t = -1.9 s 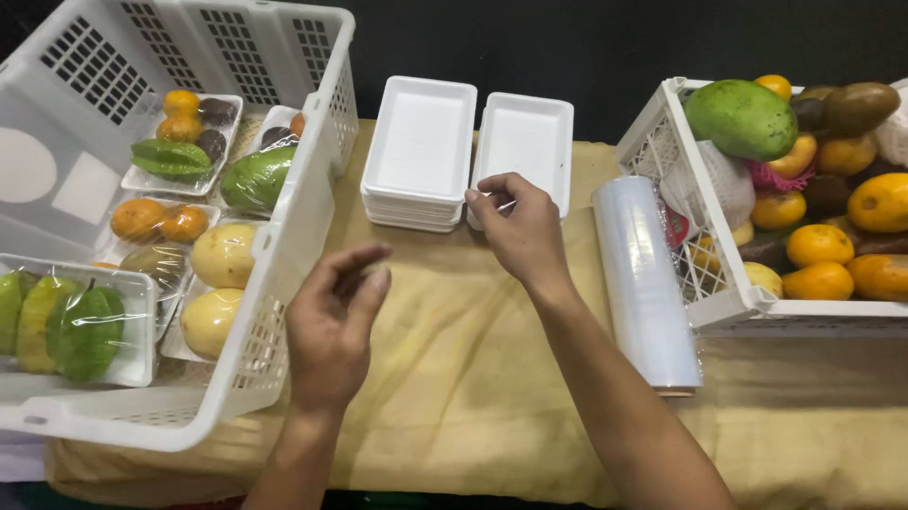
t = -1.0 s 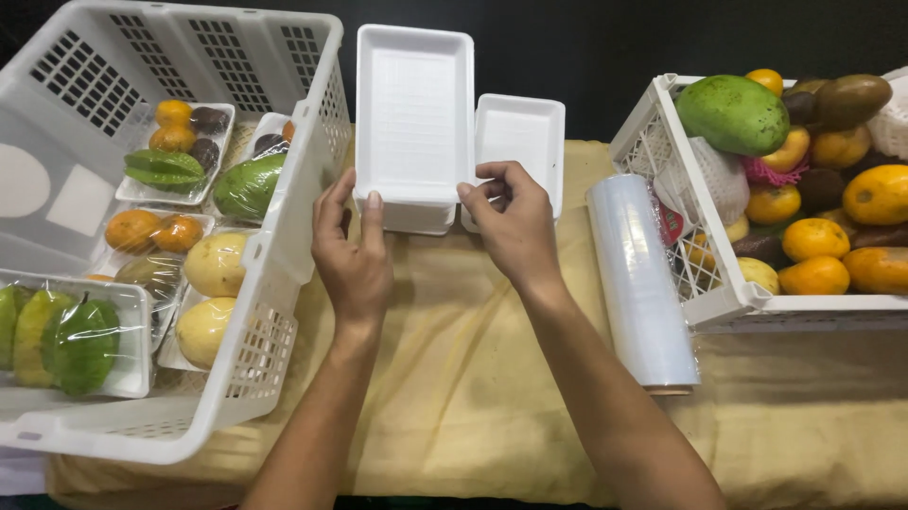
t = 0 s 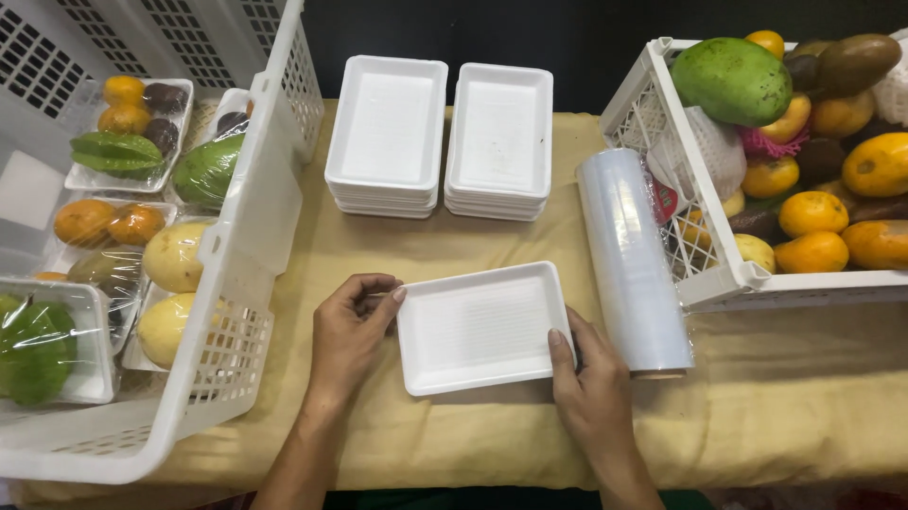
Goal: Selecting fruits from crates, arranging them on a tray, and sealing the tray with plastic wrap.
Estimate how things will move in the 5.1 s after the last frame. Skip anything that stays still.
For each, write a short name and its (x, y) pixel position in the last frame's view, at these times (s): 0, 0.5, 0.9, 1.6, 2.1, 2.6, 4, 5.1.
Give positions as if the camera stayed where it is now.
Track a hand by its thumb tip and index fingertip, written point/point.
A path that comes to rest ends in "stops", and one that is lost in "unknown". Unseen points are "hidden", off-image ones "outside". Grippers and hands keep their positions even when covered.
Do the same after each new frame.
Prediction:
white foam tray: (484, 327) (465, 335) (472, 326) (489, 323) stops
large green mango: (731, 81) (731, 81) (731, 81) (731, 81) (744, 77) (752, 72) (508, 317) (451, 333)
left hand: (400, 292)/(397, 288) (382, 286)/(379, 273) (392, 303)/(389, 294) (541, 257)/(533, 241) (728, 68)/(701, 72) (757, 33)/(706, 31) (481, 311)/(461, 279) (430, 318)/(402, 290)
right hand: (557, 336)/(560, 305) (534, 350)/(551, 309) (544, 344)/(558, 307) (790, 237)/(821, 213) (770, 83)/(782, 92) (767, 98)/(794, 88) (559, 370)/(538, 348) (495, 400)/(501, 348)

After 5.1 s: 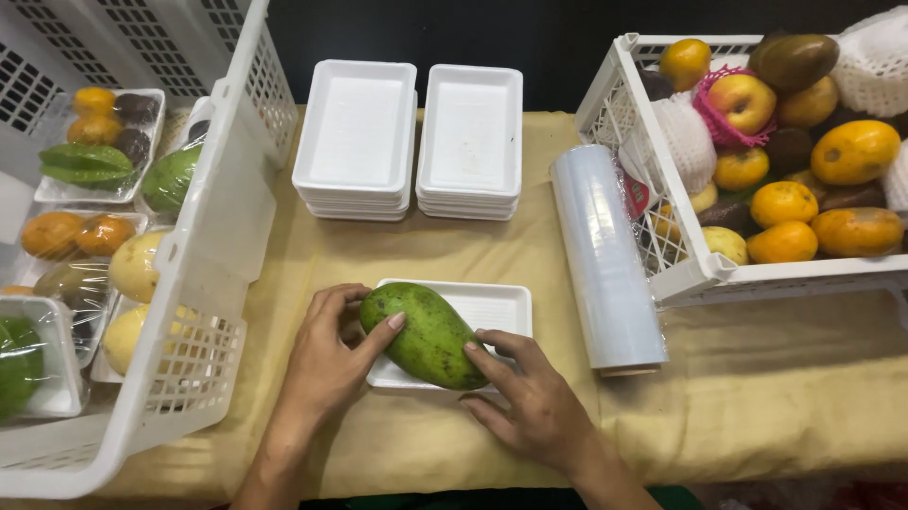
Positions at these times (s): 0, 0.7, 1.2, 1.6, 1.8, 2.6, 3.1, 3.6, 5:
large green mango: (424, 334) (433, 328) (439, 319) stops
left hand: (397, 319)/(372, 292) (401, 309)/(367, 267) (686, 241)/(675, 206) (726, 206)/(739, 219) (738, 205)/(731, 202) (735, 205)/(739, 205) (746, 198)/(761, 192) (735, 206)/(748, 197) (529, 246)/(531, 236)
right hand: (465, 400)/(468, 347) (577, 375)/(591, 326) (774, 231)/(795, 208) (745, 241)/(758, 222) (742, 223)/(742, 210) (750, 211)/(759, 219) (752, 212)/(749, 196) (753, 208)/(759, 195) (597, 245)/(601, 221)

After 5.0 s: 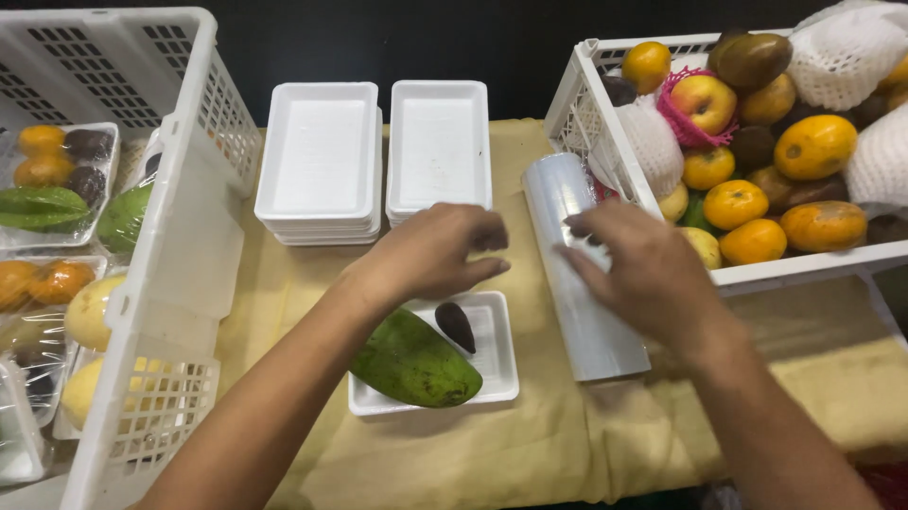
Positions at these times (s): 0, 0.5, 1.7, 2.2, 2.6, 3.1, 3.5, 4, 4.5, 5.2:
small dark avocado: (617, 91) (640, 79) (529, 289) (482, 329) (475, 321) stops
small dark avocado: (753, 146) (753, 146) (753, 146) (753, 146) (753, 146) (752, 139) (759, 143) (753, 146) (775, 147) (506, 336)
left hand: (498, 263)/(501, 251) (614, 86)/(631, 77) (509, 271)/(513, 267) (466, 312)/(475, 312) (504, 297)/(506, 281) (729, 166)/(735, 153) (747, 169)/(740, 146) (743, 169)/(751, 133) (773, 171)/(773, 130) (497, 354)/(501, 323)
right hand: (567, 257)/(569, 233) (632, 96)/(635, 90) (525, 318)/(535, 279) (479, 347)/(488, 322) (598, 276)/(617, 249) (758, 168)/(778, 138) (755, 164)/(783, 140) (778, 154)/(774, 144) (753, 163)/(772, 143) (516, 364)/(523, 339)

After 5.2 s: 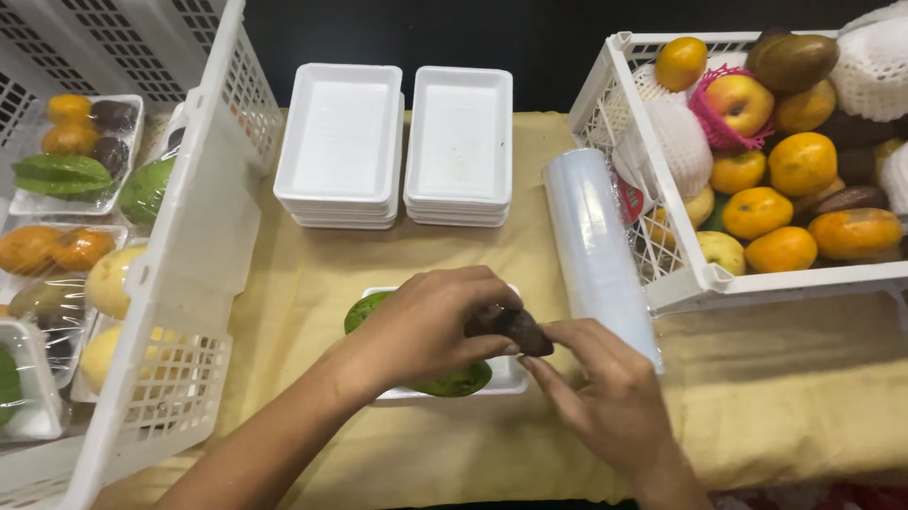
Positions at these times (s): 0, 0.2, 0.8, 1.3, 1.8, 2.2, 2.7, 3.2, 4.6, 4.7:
small dark avocado: (519, 330) (499, 358) (494, 359) stops
roll of plastic wrap: (599, 255) (599, 255) (599, 255) (599, 255) (593, 265) (591, 282) (585, 357) (599, 394) (551, 404) (558, 398)
left hand: (509, 349)/(515, 318) (467, 332)/(491, 334) (460, 322)/(477, 313) (406, 404)/(387, 371) (475, 485)/(470, 452) (563, 477)/(541, 387) (537, 430)/(532, 351) (534, 475)/(536, 386) (447, 298)/(441, 311) (441, 288)/(434, 299)
right hand: (528, 360)/(537, 335) (502, 382)/(516, 368) (492, 384)/(509, 370) (609, 389)/(656, 365) (588, 369)/(646, 332) (586, 377)/(671, 342) (634, 486)/(615, 458) (679, 418)/(544, 361) (575, 408)/(557, 332) (564, 403)/(553, 340)

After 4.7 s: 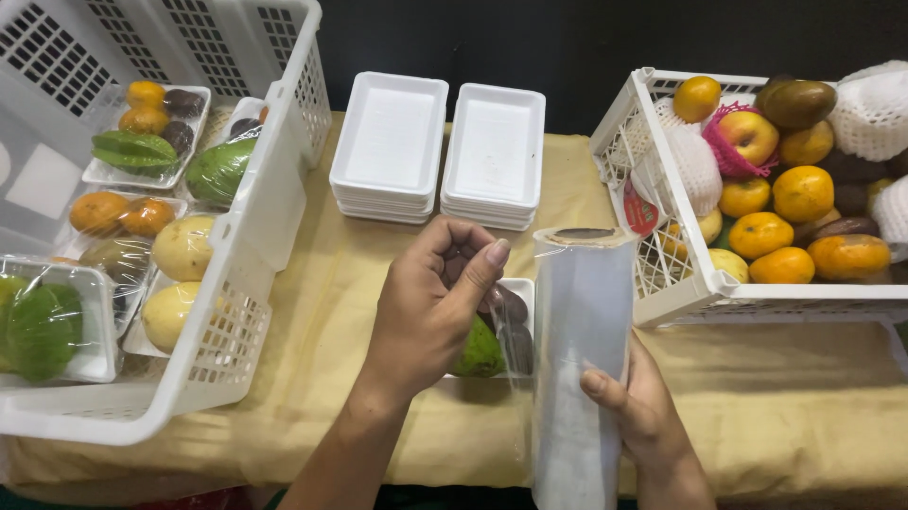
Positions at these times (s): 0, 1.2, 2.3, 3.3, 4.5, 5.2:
roll of plastic wrap: (582, 371) (594, 369) (669, 342) (599, 376) (594, 361) (592, 337)
left hand: (503, 247)/(493, 259) (498, 235)/(499, 250) (570, 309)/(577, 332) (474, 267)/(466, 284) (331, 262)/(328, 274) (286, 264)/(292, 273)
right hand: (588, 373)/(576, 326) (620, 363)/(581, 304) (705, 364)/(669, 267) (666, 341)/(587, 314) (637, 343)/(595, 327) (615, 326)/(598, 283)

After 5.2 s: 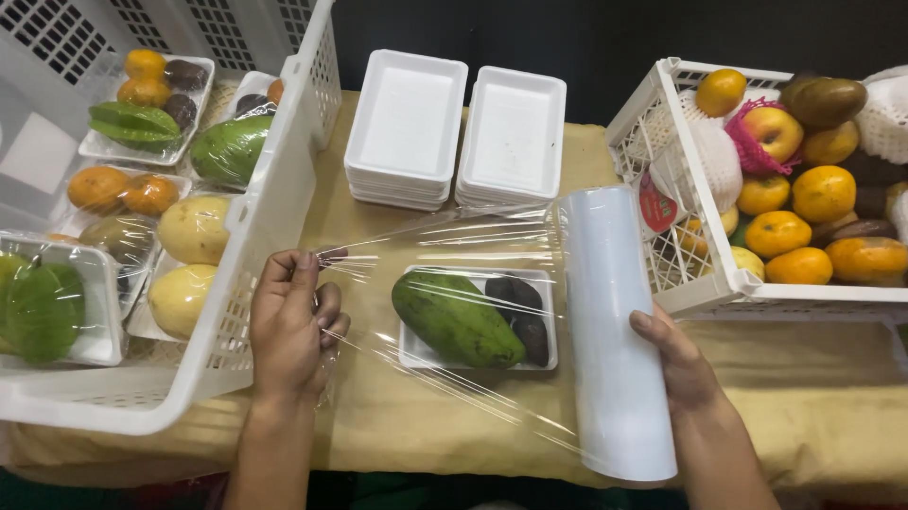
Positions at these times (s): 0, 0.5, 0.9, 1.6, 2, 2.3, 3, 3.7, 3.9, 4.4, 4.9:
white foam tray: (478, 319) (478, 319) (478, 319) (478, 319) (478, 319) (478, 319) (480, 318) (482, 333) (475, 342) (475, 332) (484, 348)
large green mango: (455, 319) (455, 319) (455, 319) (455, 319) (455, 319) (455, 319) (463, 318) (463, 336) (455, 345) (446, 335) (459, 354)
small dark avocado: (499, 295) (499, 295) (499, 295) (499, 295) (499, 295) (499, 295) (501, 299) (503, 314) (498, 319) (495, 309) (502, 323)
small dark avocado: (524, 295) (524, 295) (524, 295) (524, 295) (524, 295) (524, 295) (527, 296) (531, 309) (528, 316) (527, 301) (535, 314)
small dark avocado: (531, 339) (531, 339) (531, 339) (531, 339) (531, 339) (531, 339) (536, 340) (541, 357) (539, 366) (541, 358) (556, 368)
roll of plastic wrap: (617, 333) (611, 330) (620, 334) (612, 341) (609, 344) (606, 344) (593, 353) (603, 364) (609, 365) (616, 356) (628, 365)
left hand: (305, 250)/(309, 259) (297, 243)/(299, 255) (306, 265)/(310, 275) (326, 267)/(319, 281) (335, 295)/(323, 282) (426, 320)/(406, 293) (443, 303)/(411, 300) (450, 323)/(406, 312) (442, 329)/(391, 315) (411, 319)/(385, 275) (424, 351)/(441, 310)
right hand: (634, 321)/(615, 277) (618, 312)/(613, 260) (628, 315)/(617, 278) (608, 318)/(597, 291) (612, 319)/(596, 294) (610, 321)/(595, 297) (604, 337)/(584, 304) (623, 352)/(593, 315) (636, 361)/(596, 332) (648, 348)/(601, 319) (658, 353)/(611, 319)

